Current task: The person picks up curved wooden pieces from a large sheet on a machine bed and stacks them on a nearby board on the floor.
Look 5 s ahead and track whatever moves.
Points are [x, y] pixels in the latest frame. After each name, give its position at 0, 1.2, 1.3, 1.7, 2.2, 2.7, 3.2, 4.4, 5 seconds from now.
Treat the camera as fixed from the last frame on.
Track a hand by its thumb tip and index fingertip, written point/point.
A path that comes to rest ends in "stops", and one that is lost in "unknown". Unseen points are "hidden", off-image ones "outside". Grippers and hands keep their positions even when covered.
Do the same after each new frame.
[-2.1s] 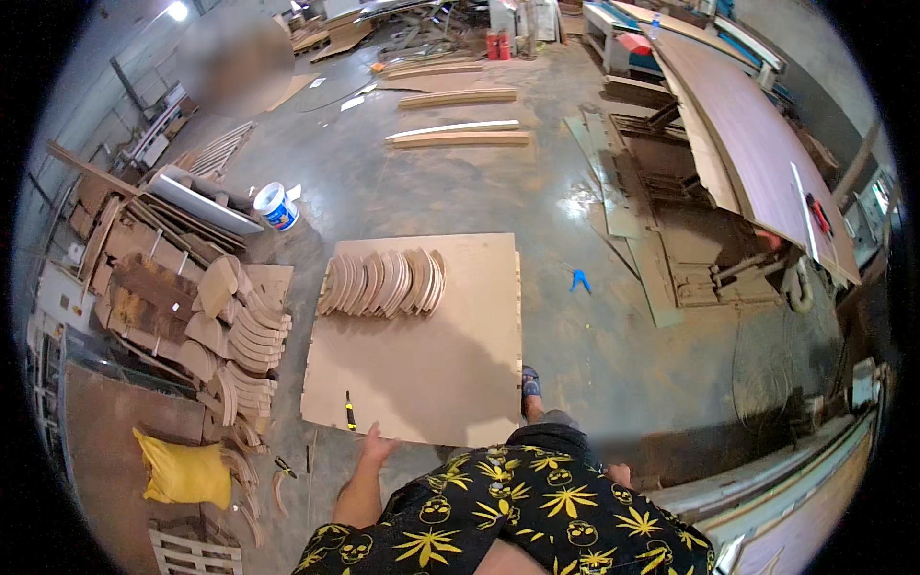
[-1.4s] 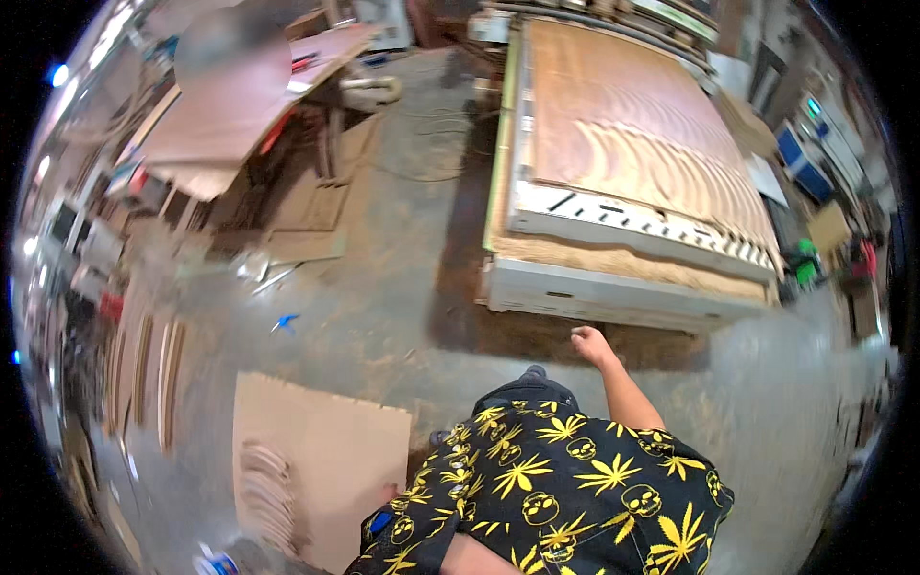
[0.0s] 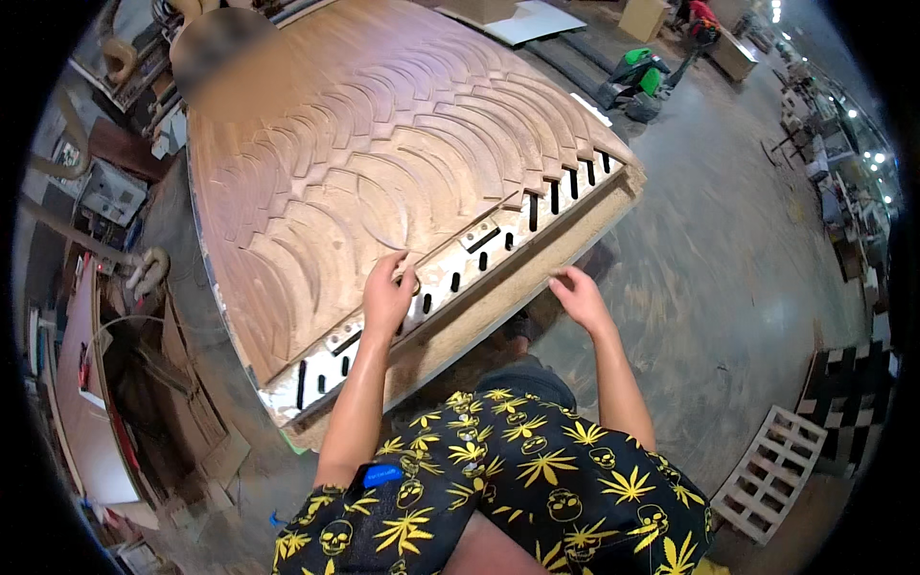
thin curved wood scrap strip: [397, 208] [454, 198] [453, 199] [460, 217] [461, 201] [469, 214] stops
curved wooden piece: [438, 170] [438, 170] [438, 170] [438, 170] [438, 170] [438, 170] [456, 153] [499, 158] [508, 145]
left hand: [410, 271]/[403, 254] [456, 281]/[454, 266] [455, 286]/[454, 272] [476, 305]/[471, 290] [466, 260]/[455, 247] [490, 201]/[473, 201] [486, 202]/[466, 204] [534, 224]/[516, 225] [510, 222]/[500, 222]
right hand: [552, 282]/[553, 275] [533, 196]/[515, 182] [533, 198]/[515, 184] [543, 197]/[530, 182] [534, 185]/[522, 172] [547, 178]/[536, 163] [513, 170]/[496, 166] [543, 164]/[519, 166] [537, 181]/[516, 176]

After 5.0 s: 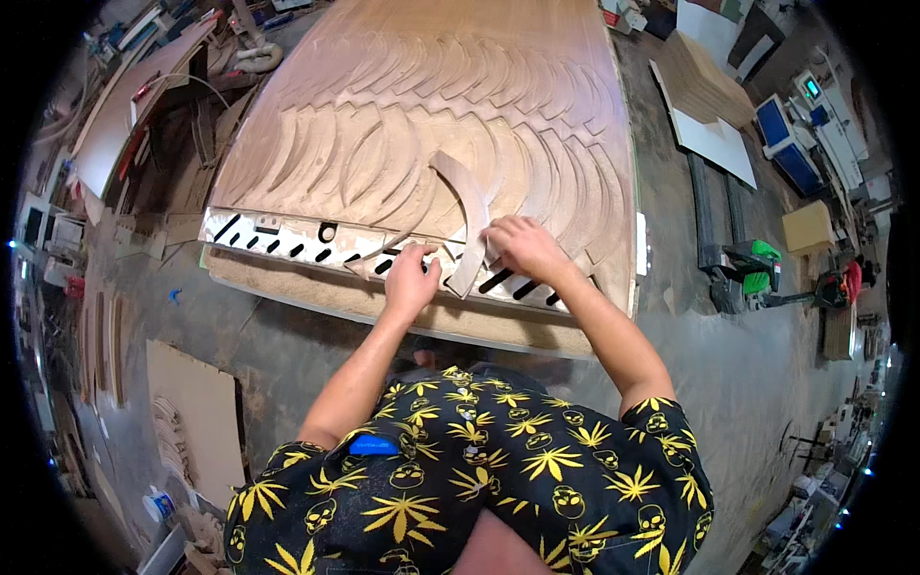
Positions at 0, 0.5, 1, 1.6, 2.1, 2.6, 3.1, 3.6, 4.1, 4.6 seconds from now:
curved wooden piece: [510, 175] [510, 175] [510, 175] [510, 175] [545, 168] [502, 177] [473, 210] stops
curved wooden piece: [539, 181] [539, 181] [539, 181] [539, 181] [539, 181] [539, 181] [539, 181] [539, 181] [539, 181] [566, 189]
left hand: [441, 262]/[437, 254] [517, 238]/[503, 225] [519, 235]/[501, 221] [518, 236]/[501, 224] [531, 240]/[511, 224] [442, 248]/[435, 241] [465, 231]/[457, 221] [541, 248]/[530, 234] [534, 249]/[521, 232] [548, 245]/[530, 221]
right hand: [506, 254]/[488, 233] [565, 241]/[566, 228] [548, 239]/[548, 228] [555, 230]/[556, 216] [540, 201]/[548, 195] [510, 209]/[513, 202] [485, 243]/[495, 237] [552, 266]/[552, 262] [563, 273]/[562, 267] [566, 250]/[559, 249]

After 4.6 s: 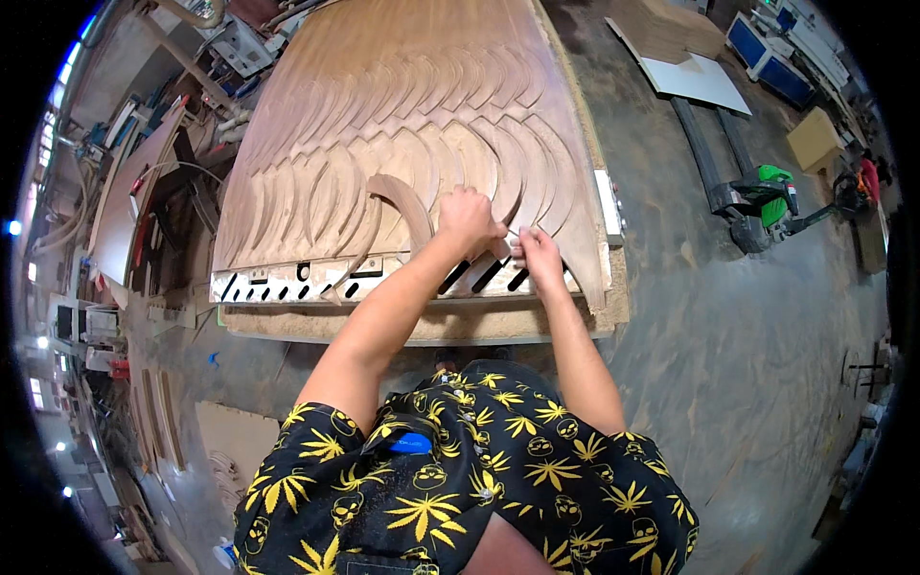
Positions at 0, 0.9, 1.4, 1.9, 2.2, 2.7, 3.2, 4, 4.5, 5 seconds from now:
curved wooden piece: [509, 171] [469, 160] [432, 209] [426, 211] [407, 199] [414, 218] stops
left hand: [497, 232]/[475, 214] [410, 249]/[405, 244] [405, 244]/[401, 237] [424, 226]/[411, 216] [432, 230]/[420, 214] [525, 237]/[512, 226] [521, 236]/[507, 222] [521, 234]/[502, 226] [528, 240]/[509, 232] [527, 228]/[510, 221]
right hand: [521, 232]/[516, 233] [476, 201]/[482, 202] [453, 229]/[446, 236] [448, 246]/[450, 237] [485, 238]/[488, 239] [557, 272]/[563, 259] [564, 265]/[566, 254] [546, 244]/[549, 235] [549, 248]/[551, 239] [552, 249]/[554, 240]

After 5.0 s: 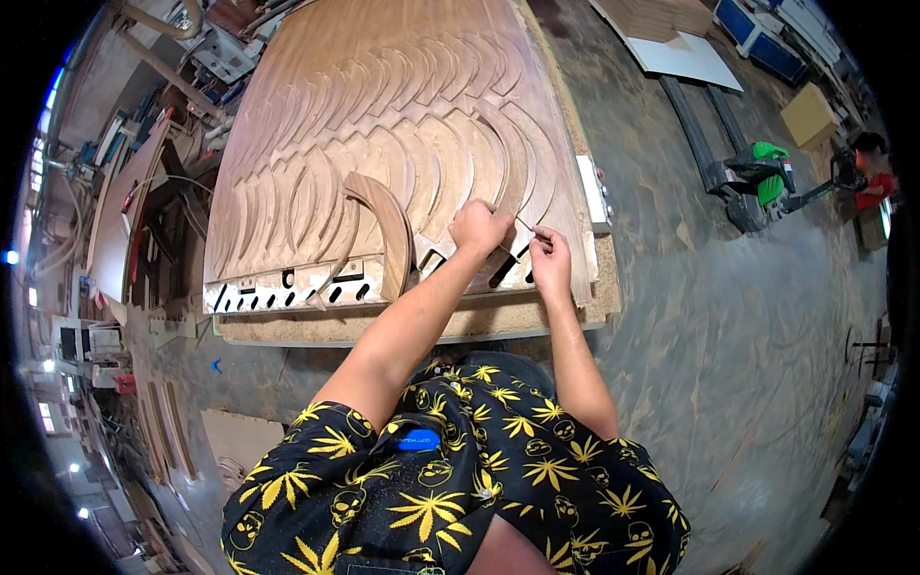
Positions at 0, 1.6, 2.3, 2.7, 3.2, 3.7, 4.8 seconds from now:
curved wooden piece: [512, 161] [463, 164] [390, 206] [392, 204] [378, 199] [392, 222] [392, 222]
left hand: [507, 220]/[490, 214] [456, 216]/[452, 213] [415, 226]/[396, 215] [416, 225]/[397, 212] [427, 223]/[408, 199] [529, 231]/[520, 217] [520, 237]/[506, 221]
right hand: [534, 241]/[536, 231] [477, 221]/[484, 199] [409, 264]/[416, 236] [416, 262]/[423, 236] [507, 260]/[508, 248] [586, 277]/[586, 264] [561, 208]/[544, 207]

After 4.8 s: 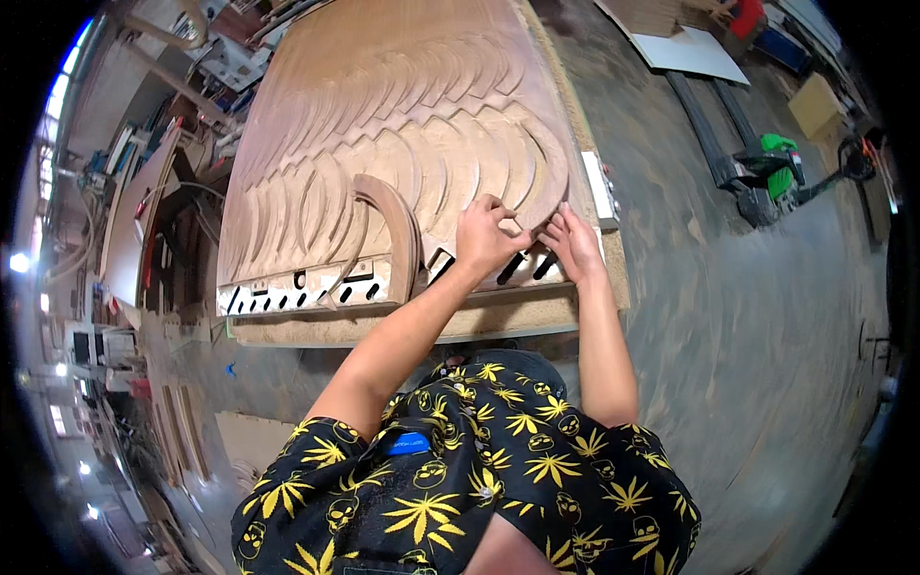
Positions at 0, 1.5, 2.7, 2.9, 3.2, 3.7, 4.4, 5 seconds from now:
curved wooden piece: [552, 172] [394, 204] [405, 209] [402, 200] [388, 206] [238, 295] [196, 421] [178, 421]
left hand: [526, 234]/[512, 219] [417, 231]/[399, 234] [404, 222]/[405, 234] [412, 218]/[420, 229] [401, 243]/[405, 229] [260, 339]/[260, 312] [204, 427]/[206, 422] [184, 430]/[189, 424]
right hand: [566, 205]/[550, 204] [417, 269]/[422, 232] [404, 266]/[414, 250] [399, 262]/[407, 251] [386, 282]/[404, 263] [276, 356]/[284, 331] [187, 413]/[197, 410] [174, 416]/[181, 420]

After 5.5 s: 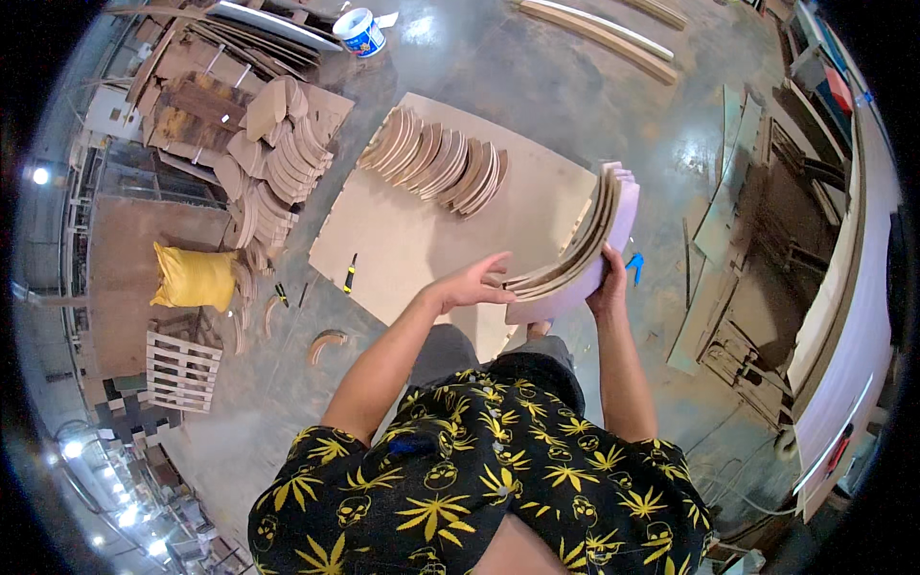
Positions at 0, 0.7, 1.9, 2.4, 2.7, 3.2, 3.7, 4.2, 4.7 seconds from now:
curved wooden piece: [597, 266] [514, 199] [471, 179] [475, 166] [475, 166] hidden hidden hidden hidden
left hand: [514, 302]/[510, 257] [474, 241]/[464, 227] [447, 204]/[438, 203] [423, 253]/[412, 252] [430, 353]/[422, 352] [509, 444]/[504, 441] [502, 454]/[492, 451] [459, 508]/[461, 506] outside
right hand: [607, 245]/[587, 237] [524, 194]/[523, 200] [480, 178]/[492, 174] [532, 270]/[541, 263] [585, 295]/[591, 287] [619, 263]/[619, 256] [515, 247]/[520, 246] [413, 340]/[413, 333] [337, 427]/[339, 424]

